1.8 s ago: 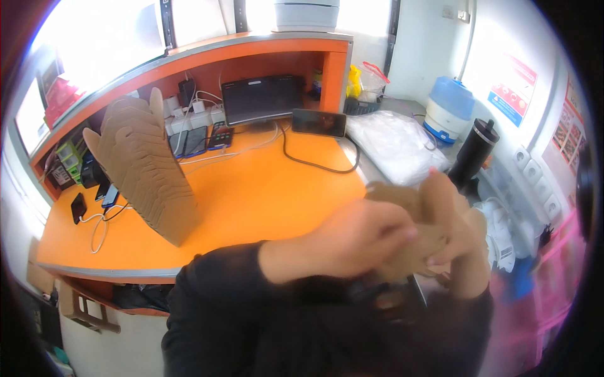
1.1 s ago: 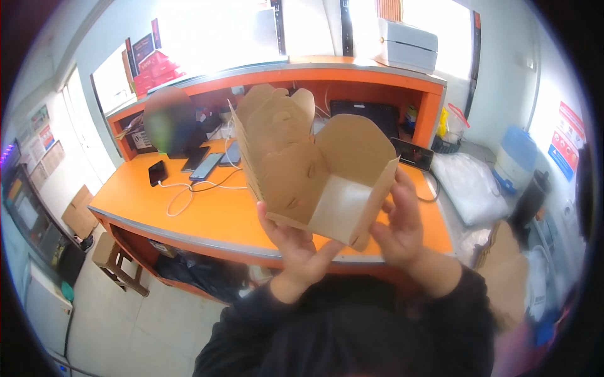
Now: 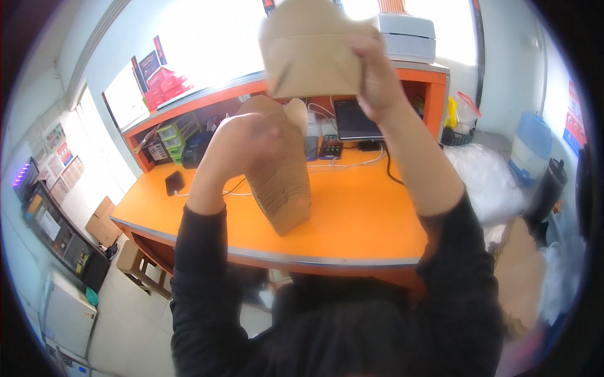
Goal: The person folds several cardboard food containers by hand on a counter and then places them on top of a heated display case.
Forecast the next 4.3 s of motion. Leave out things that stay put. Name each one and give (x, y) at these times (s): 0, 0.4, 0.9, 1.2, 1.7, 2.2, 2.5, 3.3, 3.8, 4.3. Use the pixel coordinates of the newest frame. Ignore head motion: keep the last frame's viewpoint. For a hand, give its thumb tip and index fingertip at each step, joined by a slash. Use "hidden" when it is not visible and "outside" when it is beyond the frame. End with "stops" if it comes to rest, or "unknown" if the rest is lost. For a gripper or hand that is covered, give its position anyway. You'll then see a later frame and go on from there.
brown cardboard food container: (314, 49) (280, 100) (271, 108) (262, 103) (266, 108) (274, 104) (277, 102) hidden hidden hidden
stack of nested cardboard containers: (278, 174) (292, 184) (280, 176) (275, 168) (277, 164) (285, 163) (289, 160) (274, 159) (262, 158) (262, 158)
left hand: (273, 137)/(259, 135) (273, 160)/(269, 152) (242, 129)/(228, 89) (245, 129)/(246, 96) (227, 104)/(243, 96) (248, 115)/(253, 105) (252, 112)/(250, 103) (278, 192)/(238, 156) (315, 209)/(261, 162) (505, 254)/(531, 221)
right hand: (351, 43)/(351, 25) (293, 95)/(317, 52) (297, 139)/(302, 76) (294, 136)/(298, 74) (289, 100)/(288, 83) (292, 95)/(289, 95) (293, 86)/(286, 96) (480, 272)/(486, 237) (495, 308)/(504, 283) (555, 261)/(556, 255)

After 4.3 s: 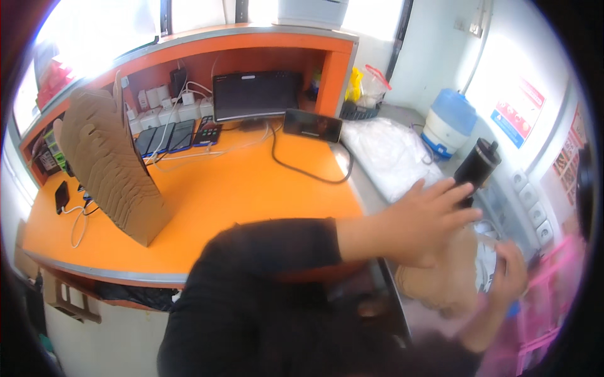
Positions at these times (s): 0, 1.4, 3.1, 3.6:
brown cardboard food container: (451, 271) (450, 253) (448, 244) (459, 242)
left hand: (433, 256)/(468, 222) (431, 155)/(426, 159) (429, 315)/(445, 306) (460, 288)/(467, 283)
right hand: (498, 257)/(499, 251) (498, 262)/(491, 253) (493, 248)/(501, 217) (464, 279)/(476, 256)

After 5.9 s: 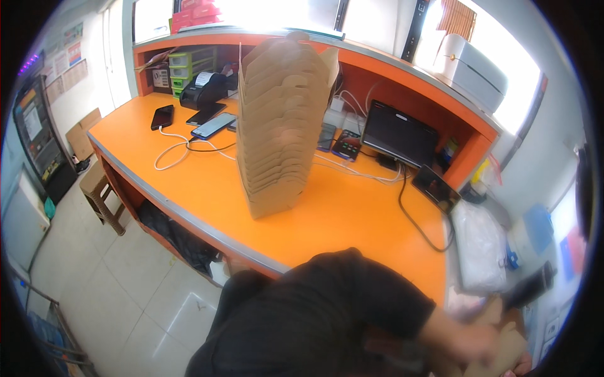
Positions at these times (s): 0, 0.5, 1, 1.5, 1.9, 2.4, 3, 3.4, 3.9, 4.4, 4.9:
brown cardboard food container: (500, 347) (503, 336) (502, 339) (483, 353) (412, 371) (231, 355) (209, 324) (264, 270) (393, 155) (387, 188) (353, 193)
left hand: (483, 363)/(480, 362) (495, 353)/(490, 355) (496, 348)/(487, 354) (479, 351)/(481, 351) outside/(430, 360) (214, 358)/(262, 306) (196, 326)/(242, 283) (238, 287)/(287, 238) (402, 200)/(409, 186) (315, 262)/(315, 247) (138, 364)/(139, 364)

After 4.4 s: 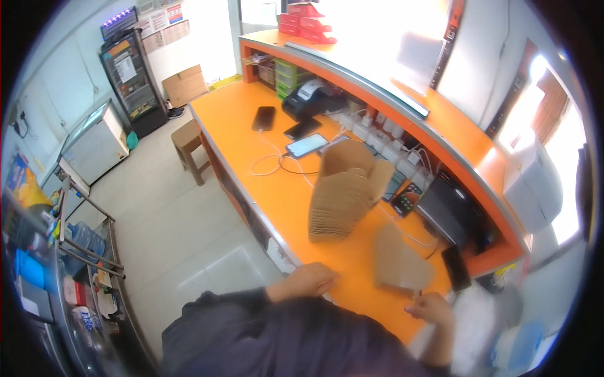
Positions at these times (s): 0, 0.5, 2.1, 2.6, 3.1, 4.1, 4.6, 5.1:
brown cardboard food container: (401, 262) (361, 267) hidden hidden hidden hidden hidden hidden
left hand: (333, 285)/(338, 276) (180, 293)/(180, 293) unknown
right hand: (406, 311)/(416, 317) (218, 251)/(221, 249) unknown

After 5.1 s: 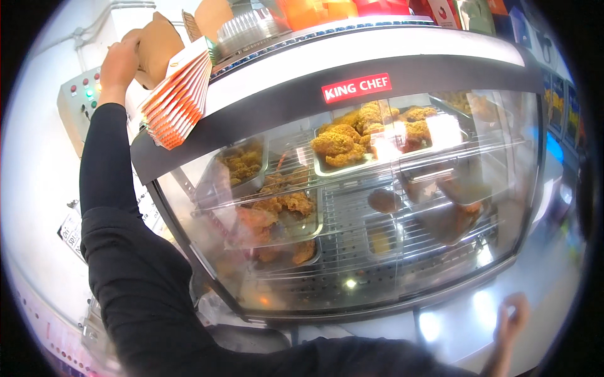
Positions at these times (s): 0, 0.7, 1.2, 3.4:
brown paper box with rounded flaps: (156, 52) (140, 48) (146, 60) hidden
left hand: (132, 49)/(138, 41) (129, 53)/(132, 44) (129, 58)/(130, 51) unknown
right hand: (503, 305)/(507, 304) (502, 305)/(505, 304) (501, 302)/(504, 303) (478, 345)/(485, 335)

